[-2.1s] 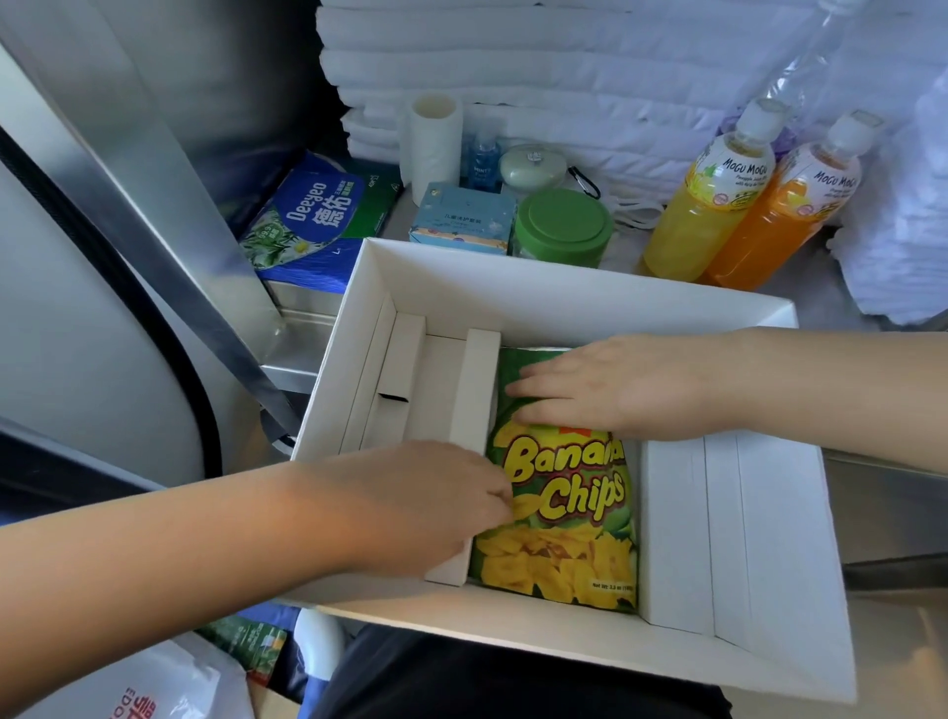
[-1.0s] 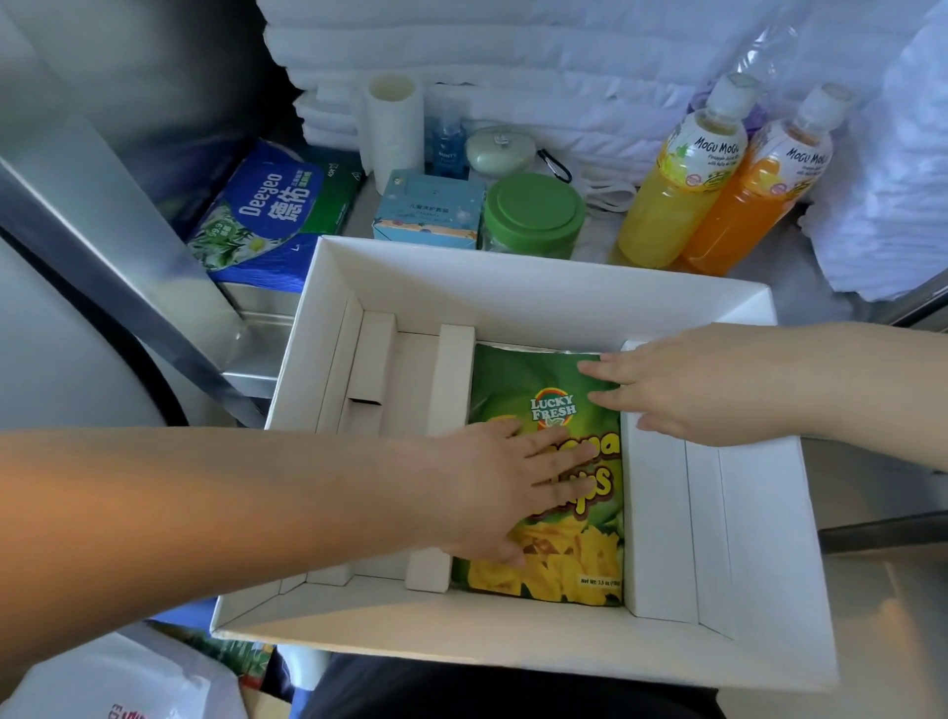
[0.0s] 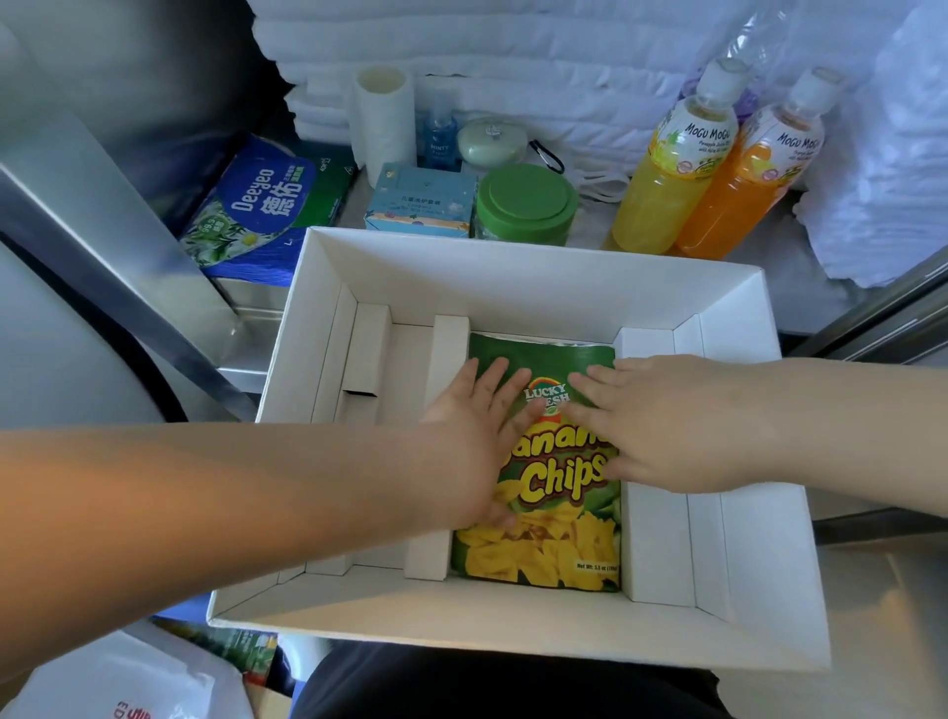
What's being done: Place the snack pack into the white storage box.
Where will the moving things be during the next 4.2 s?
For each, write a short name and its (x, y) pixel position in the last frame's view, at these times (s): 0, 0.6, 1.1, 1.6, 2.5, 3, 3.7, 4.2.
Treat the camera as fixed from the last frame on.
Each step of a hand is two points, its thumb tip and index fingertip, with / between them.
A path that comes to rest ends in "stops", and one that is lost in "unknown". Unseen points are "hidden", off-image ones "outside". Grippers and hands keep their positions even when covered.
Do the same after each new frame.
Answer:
green and yellow banana chips bag: (539, 461) (539, 460) (539, 461) (539, 462) (550, 445) stops
left hand: (525, 508)/(551, 386) (511, 507)/(543, 371) (533, 476)/(537, 351) (536, 478)/(522, 348) (480, 397)/(515, 277) (362, 182)/(348, 132) (341, 222)/(227, 176) (326, 197)/(216, 161)
right hand: (586, 467)/(552, 395) (580, 425)/(538, 357) (566, 405)/(527, 348) (598, 417)/(549, 356) (567, 325)/(535, 292) (444, 200)/(419, 162) (396, 164)/(381, 132) (392, 159)/(367, 121)

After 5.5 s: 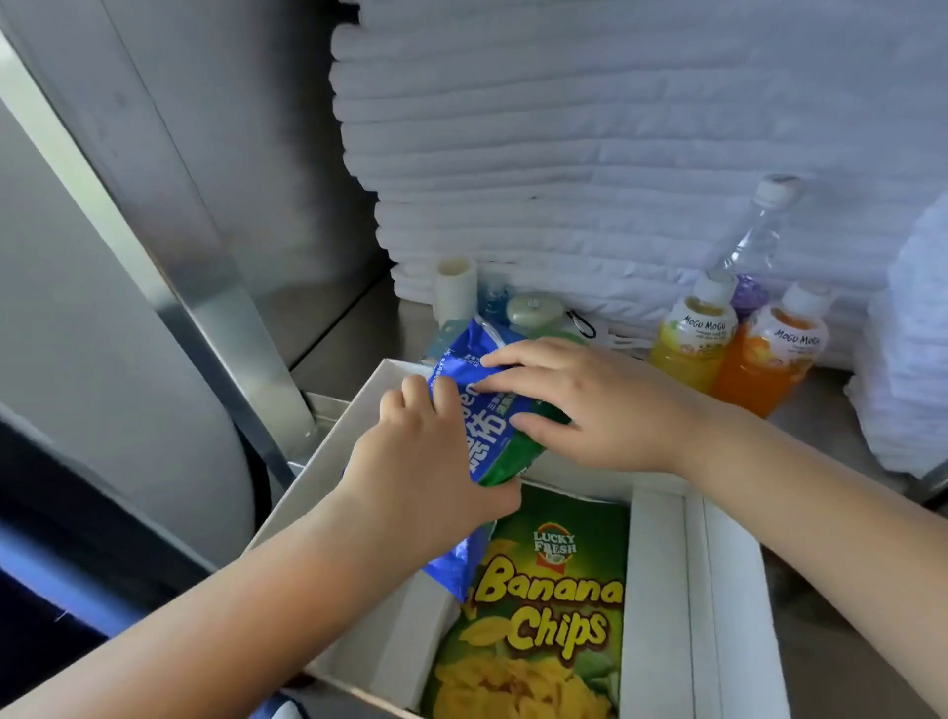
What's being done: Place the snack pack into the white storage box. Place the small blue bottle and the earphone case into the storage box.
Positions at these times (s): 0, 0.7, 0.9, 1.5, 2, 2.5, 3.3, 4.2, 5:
blue and green Deeyeo wipes pack: (481, 445) (526, 582) (545, 612) (538, 625) (535, 623) (534, 621) (538, 611) stops
left hand: (528, 472)/(457, 392) (584, 626)/(519, 514) (581, 666)/(540, 541) outside/(611, 584) outside/(610, 582) (541, 718)/(579, 569) (468, 447)/(492, 375) (463, 420)/(476, 360) (464, 411)/(479, 352)
right hand: (508, 413)/(475, 377) (587, 539)/(510, 498) (590, 551)/(519, 499) (597, 534)/(536, 509) (586, 561)/(521, 511) (585, 563)/(532, 516) (577, 441)/(550, 419) (509, 381)/(521, 378) (519, 356)/(519, 350)

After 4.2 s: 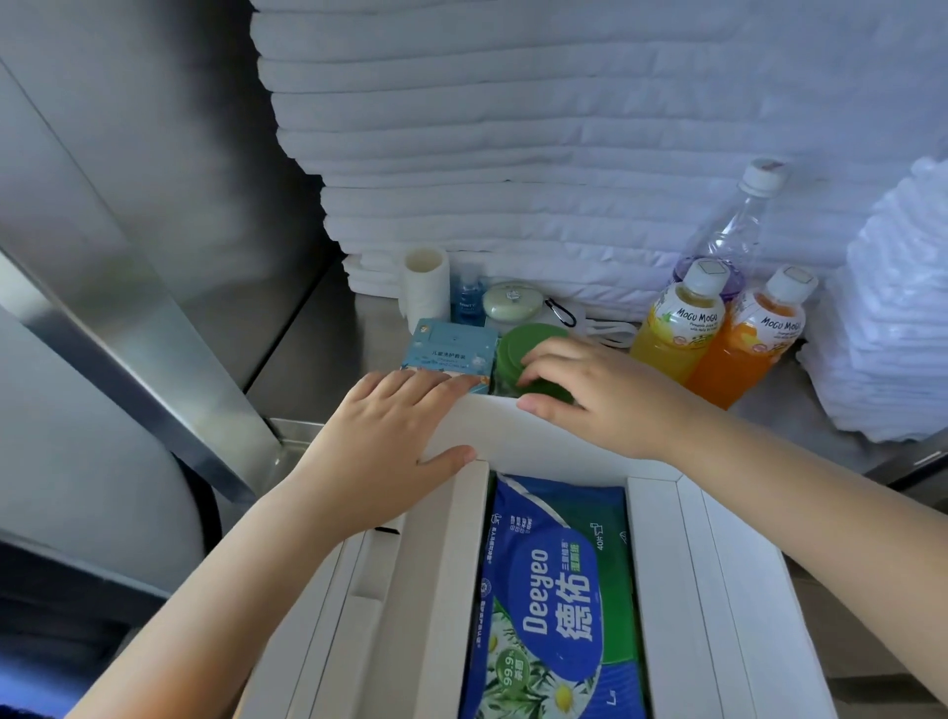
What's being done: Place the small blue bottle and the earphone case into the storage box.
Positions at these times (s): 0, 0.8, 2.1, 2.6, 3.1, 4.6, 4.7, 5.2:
small blue bottle: (468, 298) (468, 298) (468, 298) (468, 298) (468, 298) (478, 386) (478, 388) (494, 446)
left hand: (473, 441)/(473, 369) (474, 433)/(477, 363) (469, 437)/(470, 370) (470, 432)/(473, 364) (468, 427)/(473, 361) (476, 423)/(471, 349) (473, 422)/(473, 355) (501, 471)/(483, 416)
right hand: (521, 396)/(518, 381) (527, 367)/(513, 350) (495, 343)/(484, 291) (519, 328)/(513, 282) (480, 286)/(469, 271) (497, 393)/(472, 384) (493, 408)/(463, 401) (487, 402)/(469, 389)

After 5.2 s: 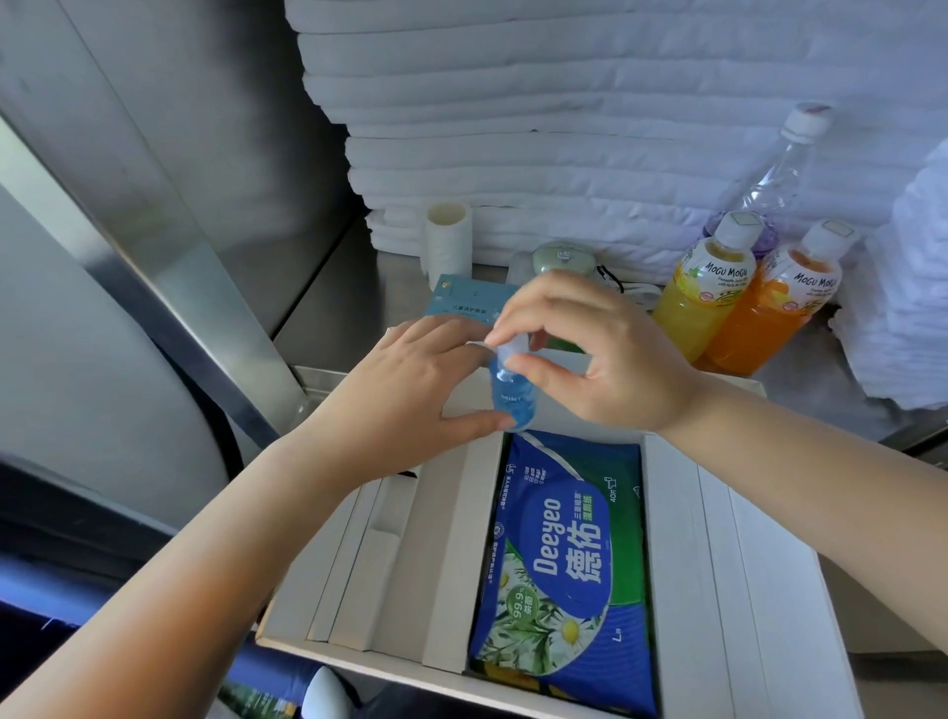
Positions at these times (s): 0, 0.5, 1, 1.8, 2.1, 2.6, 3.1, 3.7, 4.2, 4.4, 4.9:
small blue bottle: (512, 388) (487, 393) (452, 477) (417, 566) (408, 597) (401, 605) stops
pale green earphone case with carabiner: (564, 259) (564, 259) (564, 259) (564, 259) (564, 259) (564, 259) (557, 262) (533, 235) (479, 364) stops
left hand: (518, 413)/(502, 365) (500, 416)/(474, 388) (454, 506)/(460, 420) (383, 534)/(448, 493) (376, 538)/(420, 513) (402, 535)/(445, 501) (449, 393)/(452, 300) (454, 391)/(453, 304) (471, 396)/(454, 312) (461, 397)/(450, 327) (453, 396)/(443, 325)
right hand: (507, 345)/(490, 332) (510, 337)/(499, 329) (460, 433)/(455, 426) (472, 462)/(417, 466) (497, 472)/(409, 486) (490, 404)/(458, 416) (554, 275)/(555, 237) (538, 262)/(539, 198) (492, 393)/(460, 327) (488, 393)/(465, 318) (530, 347)/(511, 328)

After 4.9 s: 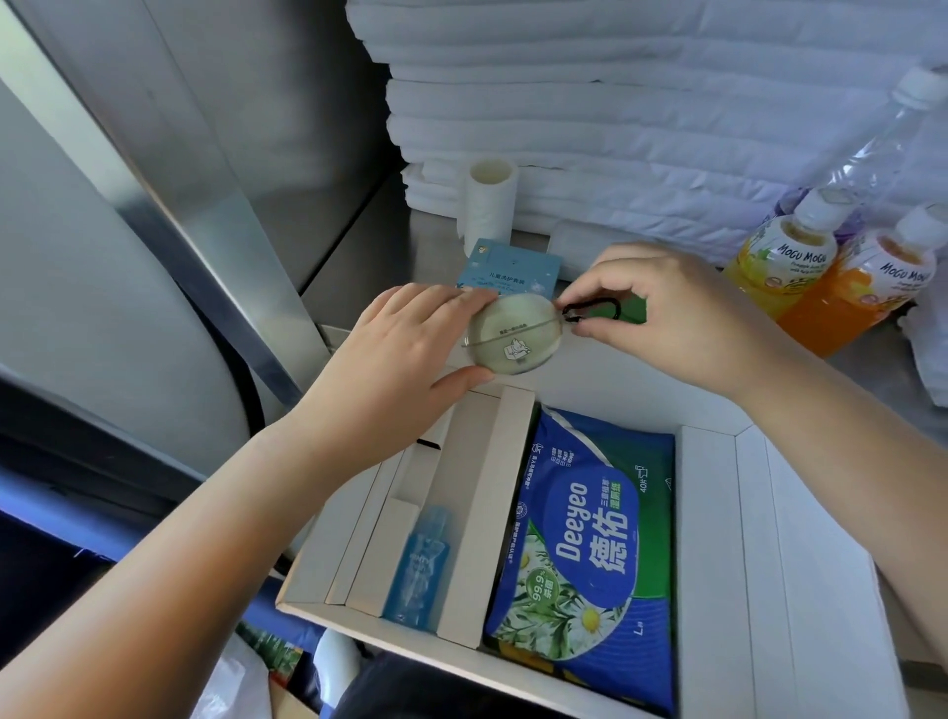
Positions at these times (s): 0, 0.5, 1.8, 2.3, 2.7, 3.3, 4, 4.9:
pale green earphone case with carabiner: (514, 332) (466, 436) (465, 464) (459, 465) (465, 469) (467, 470) (463, 462) (463, 462)
left hand: (489, 370)/(482, 292) (439, 491)/(414, 442) (450, 468)/(459, 422) (426, 495)/(438, 455) (456, 526)/(473, 431) (469, 491)/(480, 417) (506, 340)/(500, 300) (503, 339)/(505, 299)
right hand: (574, 324)/(555, 301) (520, 397)/(490, 403) (496, 389)/(478, 397) (502, 385)/(487, 400) (546, 396)/(512, 403) (552, 416)/(492, 417) (614, 303)/(588, 325) (656, 277)/(658, 239)

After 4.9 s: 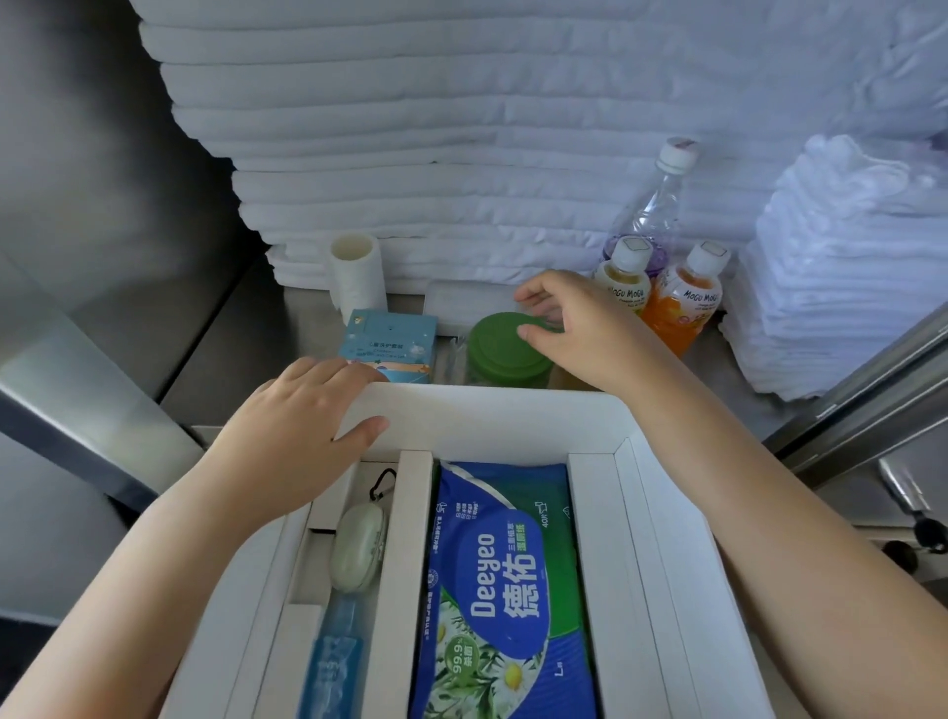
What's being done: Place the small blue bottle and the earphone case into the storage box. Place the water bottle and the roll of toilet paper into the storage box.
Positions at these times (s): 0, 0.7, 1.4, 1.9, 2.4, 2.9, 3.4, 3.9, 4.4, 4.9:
clear water bottle with purple label: (643, 234) (652, 234) (660, 189) (613, 162) (583, 405) (546, 545) (481, 607) (526, 694) (538, 704) (536, 696)
left hand: (384, 411)/(383, 370) (386, 412)/(383, 377) (392, 407)/(392, 361) (391, 406)/(394, 357) (389, 404)/(386, 351) (466, 485)/(464, 402) (413, 538)/(418, 531) (435, 702)/(470, 652) (426, 714)/(450, 653) (403, 405)/(425, 405)
right hand: (517, 327)/(513, 293) (658, 188)/(696, 157) (694, 77)/(699, 49) (662, 5)/outside (554, 246)/(522, 222) (452, 467)/(447, 434) (537, 665)/(485, 562) outside/(521, 628) (595, 711)/(556, 656) (537, 601)/(506, 565)

